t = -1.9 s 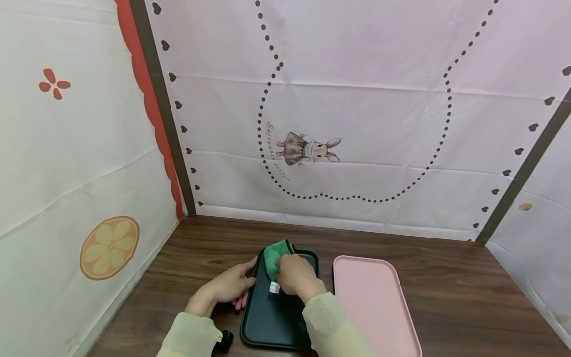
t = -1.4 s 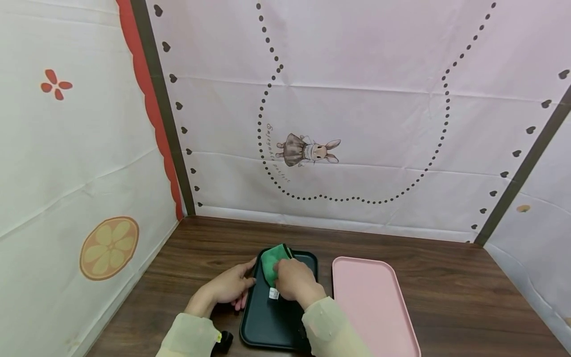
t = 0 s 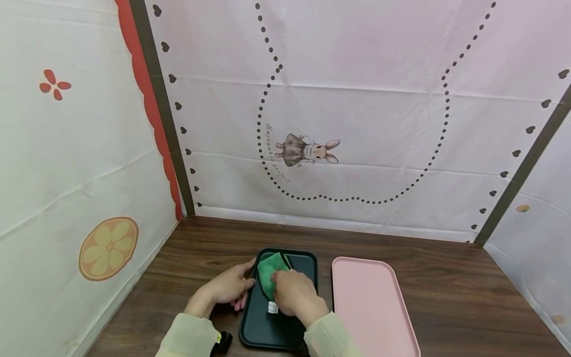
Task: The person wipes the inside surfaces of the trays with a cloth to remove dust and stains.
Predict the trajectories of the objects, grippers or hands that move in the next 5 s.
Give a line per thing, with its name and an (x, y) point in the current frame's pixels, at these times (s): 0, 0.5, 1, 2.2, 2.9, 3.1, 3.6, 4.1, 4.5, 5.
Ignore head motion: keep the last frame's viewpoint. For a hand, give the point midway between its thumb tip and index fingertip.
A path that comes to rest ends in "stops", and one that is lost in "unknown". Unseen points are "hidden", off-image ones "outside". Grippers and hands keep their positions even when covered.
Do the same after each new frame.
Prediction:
green cleaning cloth: (272, 274) (272, 276) (272, 278) (270, 285) (270, 289) (270, 289) (268, 292) (268, 294) (267, 296) (266, 299)
right hand: (259, 285) (259, 288) (258, 291) (257, 298) (256, 303) (256, 304) (254, 308) (254, 310) (254, 312) (253, 316)

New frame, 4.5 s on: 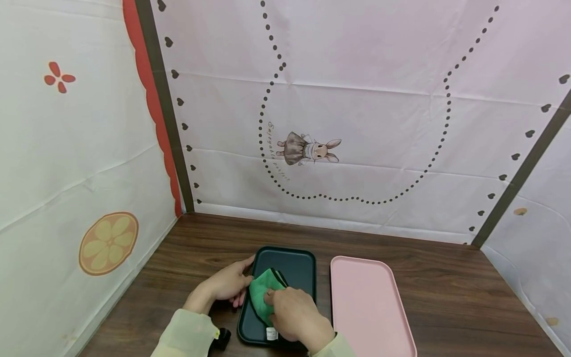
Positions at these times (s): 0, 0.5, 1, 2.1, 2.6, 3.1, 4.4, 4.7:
green cleaning cloth: (266, 294) (265, 296) (263, 300) (260, 310) (258, 313) (258, 314) (262, 315) (265, 316)
right hand: (253, 308) (252, 313) (251, 315) (253, 324) (253, 327) (254, 328) (258, 327) (261, 327)

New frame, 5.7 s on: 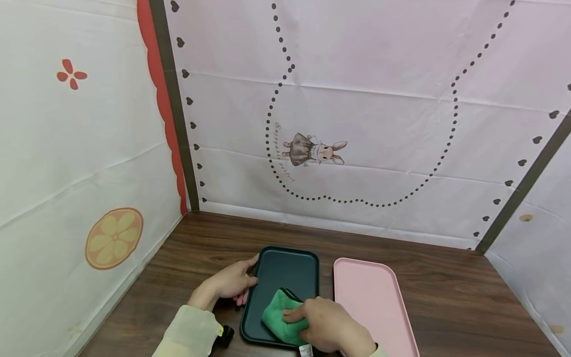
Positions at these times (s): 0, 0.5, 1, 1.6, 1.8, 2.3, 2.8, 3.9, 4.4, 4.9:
green cleaning cloth: (284, 316) (291, 316) (293, 317) (295, 309) (295, 307) (296, 301) (296, 293) (298, 282) (298, 279) (299, 277)
right hand: (280, 324) (285, 326) (286, 326) (288, 318) (289, 316) (289, 310) (289, 302) (289, 291) (289, 287) (289, 285)

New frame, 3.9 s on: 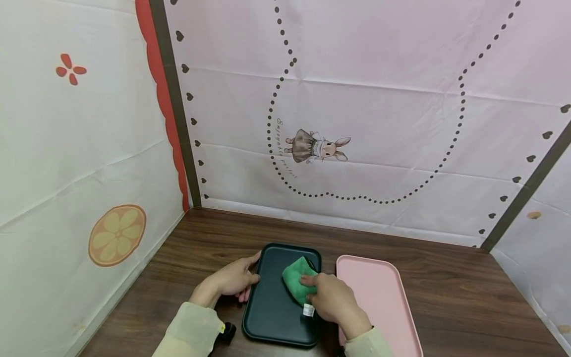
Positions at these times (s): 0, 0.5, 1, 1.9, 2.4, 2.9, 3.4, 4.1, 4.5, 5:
green cleaning cloth: (300, 280) (300, 277) (301, 275) (301, 274) (300, 273) (300, 271) (299, 270) (315, 271) (338, 271) (353, 274)
left hand: (253, 261) (252, 261) (252, 261) (252, 259) (252, 259) (252, 259) (251, 255) (279, 257) (303, 266) (323, 278)
right hand: (291, 288) (291, 285) (291, 282) (290, 281) (289, 280) (289, 276) (288, 274) (303, 274) (324, 272) (340, 274)

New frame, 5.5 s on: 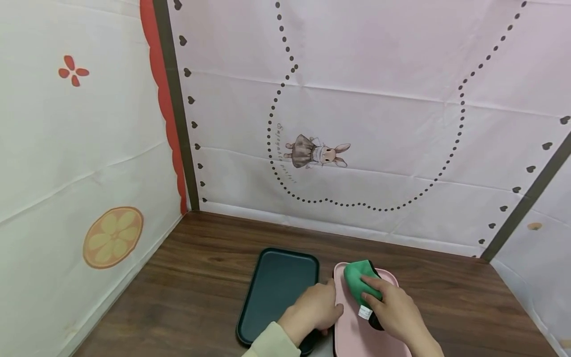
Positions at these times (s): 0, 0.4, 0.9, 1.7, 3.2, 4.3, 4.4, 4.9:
green cleaning cloth: (361, 283) (374, 286) (372, 291) (372, 292) (370, 293) (363, 293) (362, 293) (357, 292)
right hand: (347, 284) (359, 286) (357, 293) (356, 297) (353, 301) (346, 299) (345, 299) (340, 299)

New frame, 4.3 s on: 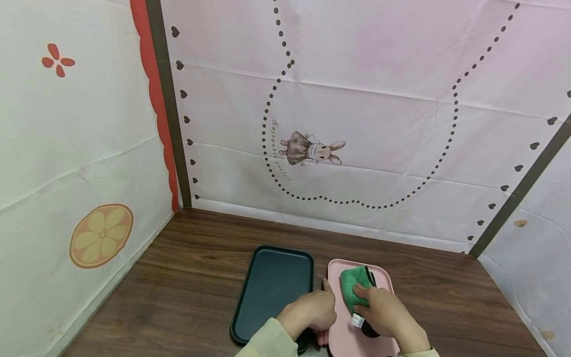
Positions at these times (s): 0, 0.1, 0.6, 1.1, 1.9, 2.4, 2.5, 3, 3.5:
green cleaning cloth: (357, 290) (356, 290) (351, 289) (348, 288) (346, 288) (346, 286) (345, 286) (344, 282) (344, 279)
right hand: (340, 296) (339, 296) (335, 296) (332, 295) (330, 294) (329, 292) (329, 291) (328, 287) (327, 284)

